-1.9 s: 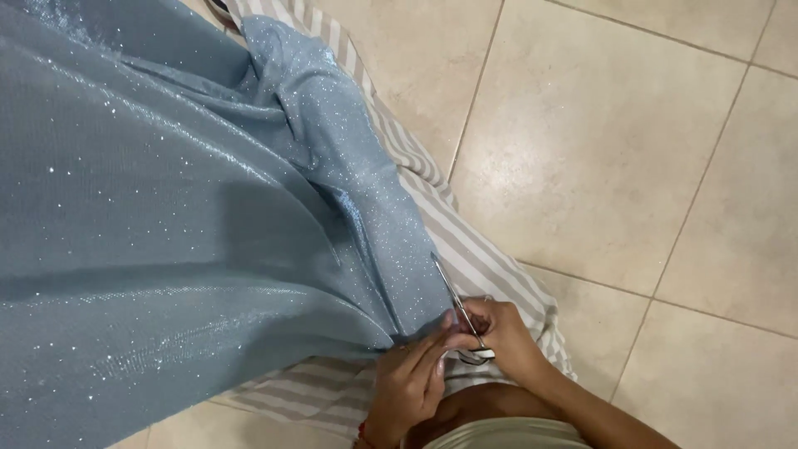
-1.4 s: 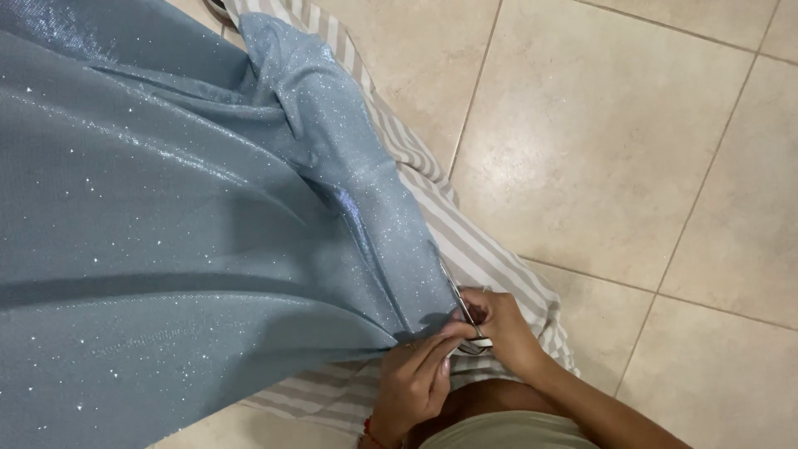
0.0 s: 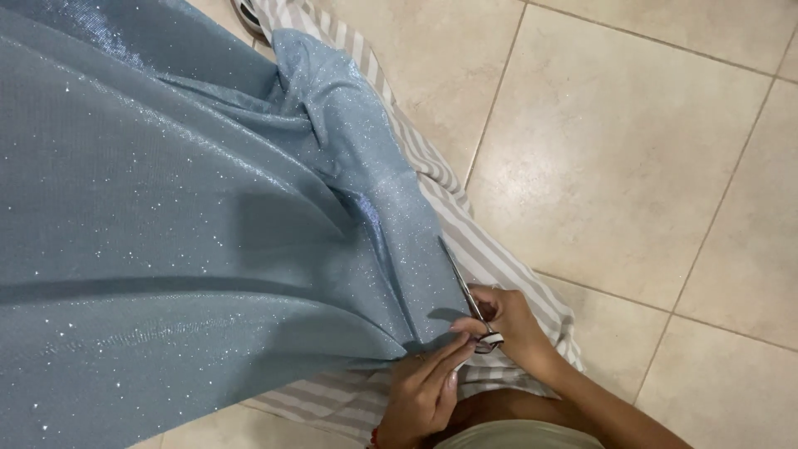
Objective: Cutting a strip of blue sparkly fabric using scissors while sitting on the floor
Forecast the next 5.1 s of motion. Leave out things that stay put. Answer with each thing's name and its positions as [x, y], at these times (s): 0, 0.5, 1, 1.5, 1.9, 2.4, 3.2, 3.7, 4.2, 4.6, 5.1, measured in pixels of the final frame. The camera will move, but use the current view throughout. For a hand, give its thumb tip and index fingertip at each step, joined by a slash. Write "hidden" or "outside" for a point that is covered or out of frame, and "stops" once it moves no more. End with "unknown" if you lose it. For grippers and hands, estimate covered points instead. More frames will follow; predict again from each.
metal scissors: [471, 303] [470, 300] [470, 297] [466, 290] [464, 283] [464, 280] [457, 271] [455, 266] [455, 265] [454, 261] [454, 256]
right hand: [448, 330]/[466, 325] [446, 326]/[456, 320] [446, 324]/[464, 323] [443, 318]/[471, 320] [440, 311]/[470, 312] [439, 307]/[470, 310] [434, 295]/[467, 298] [431, 290]/[449, 295] [431, 290]/[446, 292] [428, 287]/[444, 288] [428, 281]/[448, 285]

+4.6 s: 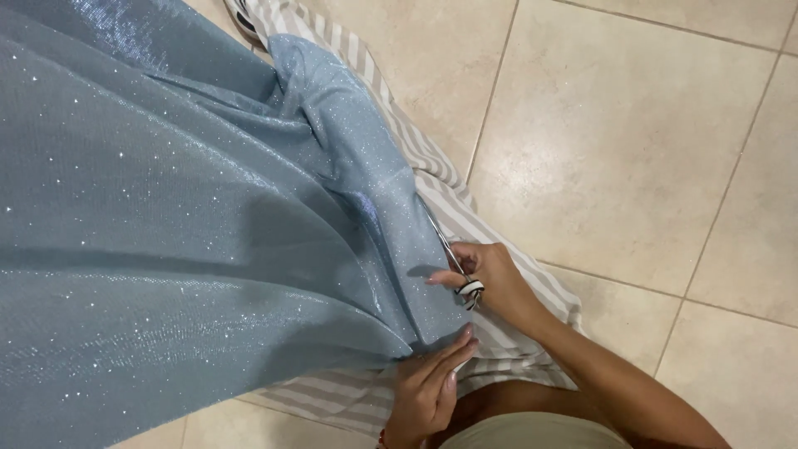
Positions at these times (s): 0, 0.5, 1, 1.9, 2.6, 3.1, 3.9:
metal scissors: [453, 258] [452, 253] [454, 249] [485, 112] [427, 28] [450, 125] [403, 133]
blue sparkly fabric: [199, 221] [198, 218] [199, 217] [196, 225] [132, 238] [167, 207] [146, 203]
left hand: [456, 374]/[473, 345] [455, 375]/[473, 345] [456, 376]/[474, 347] [447, 372]/[462, 350] [428, 349]/[432, 344] [430, 377]/[450, 358] [425, 307]/[407, 279]
right hand: [428, 284]/[444, 285] [427, 279]/[448, 283] [434, 278]/[452, 279] [484, 130]/[497, 127] [435, 44]/[452, 45] [433, 137]/[444, 139] [391, 140]/[396, 146]

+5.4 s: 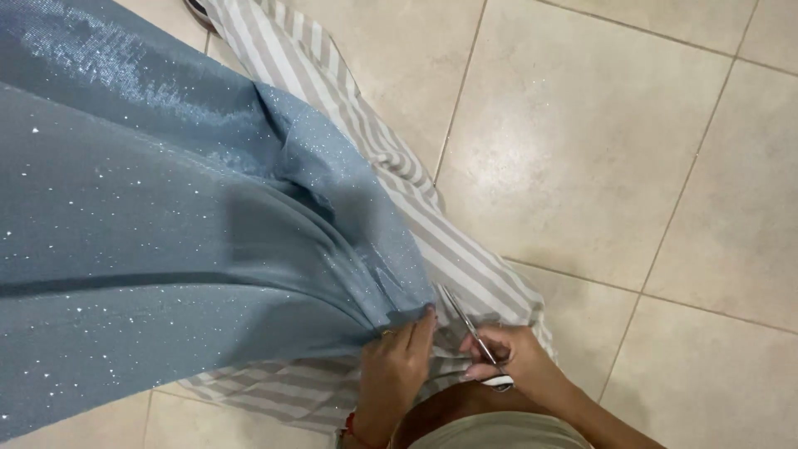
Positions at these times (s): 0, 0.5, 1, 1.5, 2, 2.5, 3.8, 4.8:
metal scissors: [479, 342] [453, 318] [454, 317] [455, 318] [455, 314] [451, 307] [447, 301] [443, 295]
blue sparkly fabric: [181, 212] [184, 218] [184, 221] [185, 222] [185, 228] stops
left hand: [424, 331]/[426, 306] [422, 339]/[431, 302] [422, 338]/[432, 302] [424, 340]/[433, 304] [426, 338]/[432, 304] [427, 338]/[433, 319] [432, 342]/[433, 330] [431, 342]/[432, 328]
right hand: [465, 380]/[464, 354] [437, 354]/[442, 332] [435, 356]/[448, 337] [434, 357]/[447, 335] [433, 347]/[447, 336] [430, 338]/[440, 326] [427, 333]/[443, 324] [422, 327]/[442, 321]

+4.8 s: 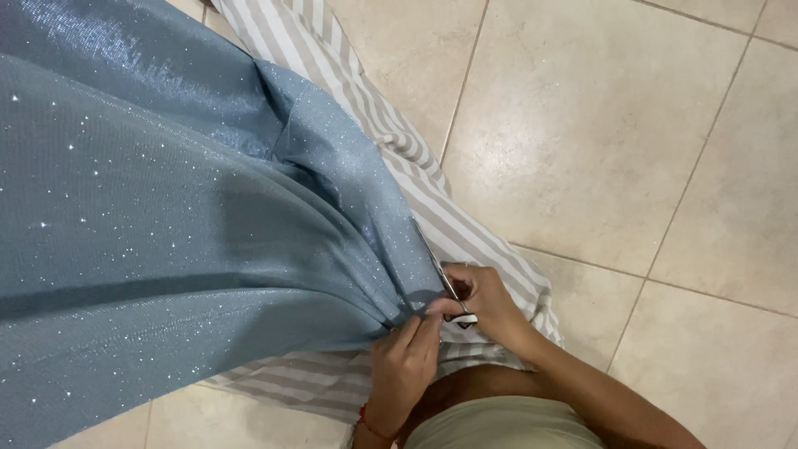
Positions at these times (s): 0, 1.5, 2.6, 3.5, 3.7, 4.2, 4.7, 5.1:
metal scissors: [446, 281] [440, 271] [437, 261] [438, 247] [471, 229] [436, 31] outside outside
blue sparkly fabric: [181, 212] [177, 210] [176, 212] [169, 212] [168, 210] [96, 207] [20, 234] [9, 253]
left hand: [433, 327]/[434, 313] [434, 330]/[440, 305] [432, 335]/[438, 308] [430, 334]/[436, 307] [425, 330]/[429, 304] [338, 351]/[339, 332] [252, 393]/[242, 363] [339, 247]/[337, 232]
right hand: [425, 312]/[445, 307] [417, 294]/[426, 287] [412, 287]/[428, 283] [416, 278]/[437, 273] [442, 243]/[448, 228] [415, 55]/[419, 54] unknown

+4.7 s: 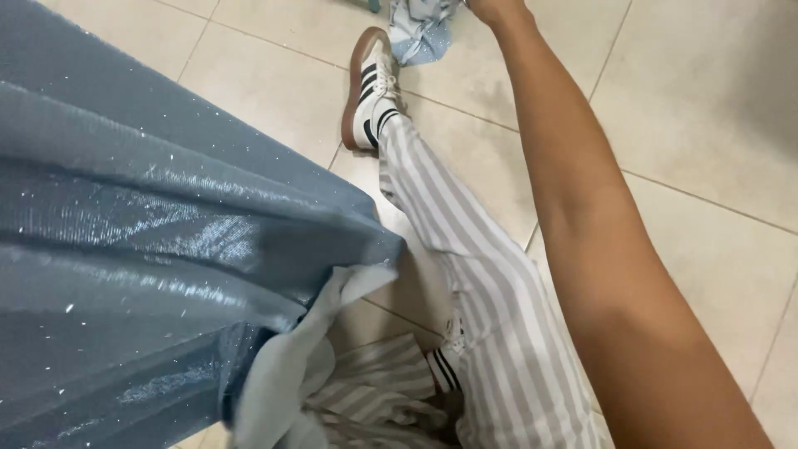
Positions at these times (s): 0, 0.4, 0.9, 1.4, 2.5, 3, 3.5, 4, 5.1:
metal scissors: [513, 104] [517, 78] [581, 284] [606, 320] [623, 338] [647, 356] [398, 297] [341, 248] [412, 96]
blue sparkly fabric: [150, 249] [141, 262] [151, 217] [144, 210] [193, 192] [134, 153] [89, 168] [103, 177] [106, 174]
left hand: [280, 440]/[278, 406] [388, 308]/[388, 293] [372, 221]/[384, 188] [376, 225]/[381, 221] [386, 317]/[384, 321] [273, 259]/[276, 252] [309, 266]/[260, 283] [308, 258]/[299, 254] [311, 270]/[299, 271]

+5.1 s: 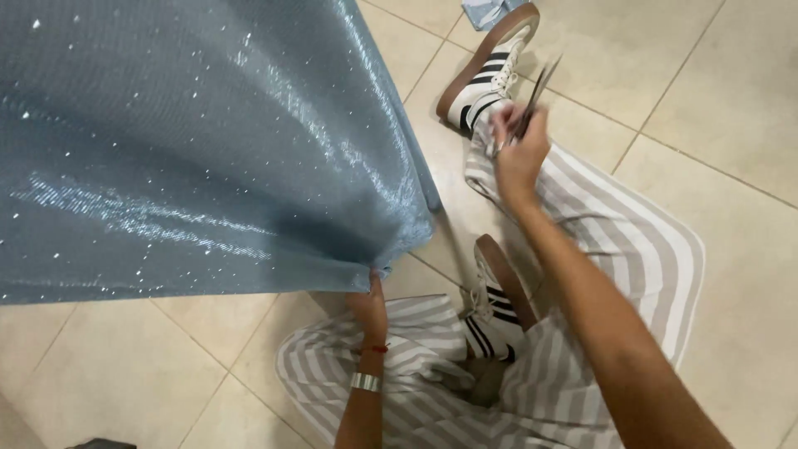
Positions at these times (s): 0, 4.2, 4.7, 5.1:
metal scissors: [527, 112] hidden [723, 191] [563, 282]
blue sparkly fabric: [212, 150] [295, 158] [284, 209] [258, 208]
left hand: [378, 270]/[365, 269] [280, 229]/[262, 237] [374, 283]/[386, 287] [386, 295]/[380, 291]

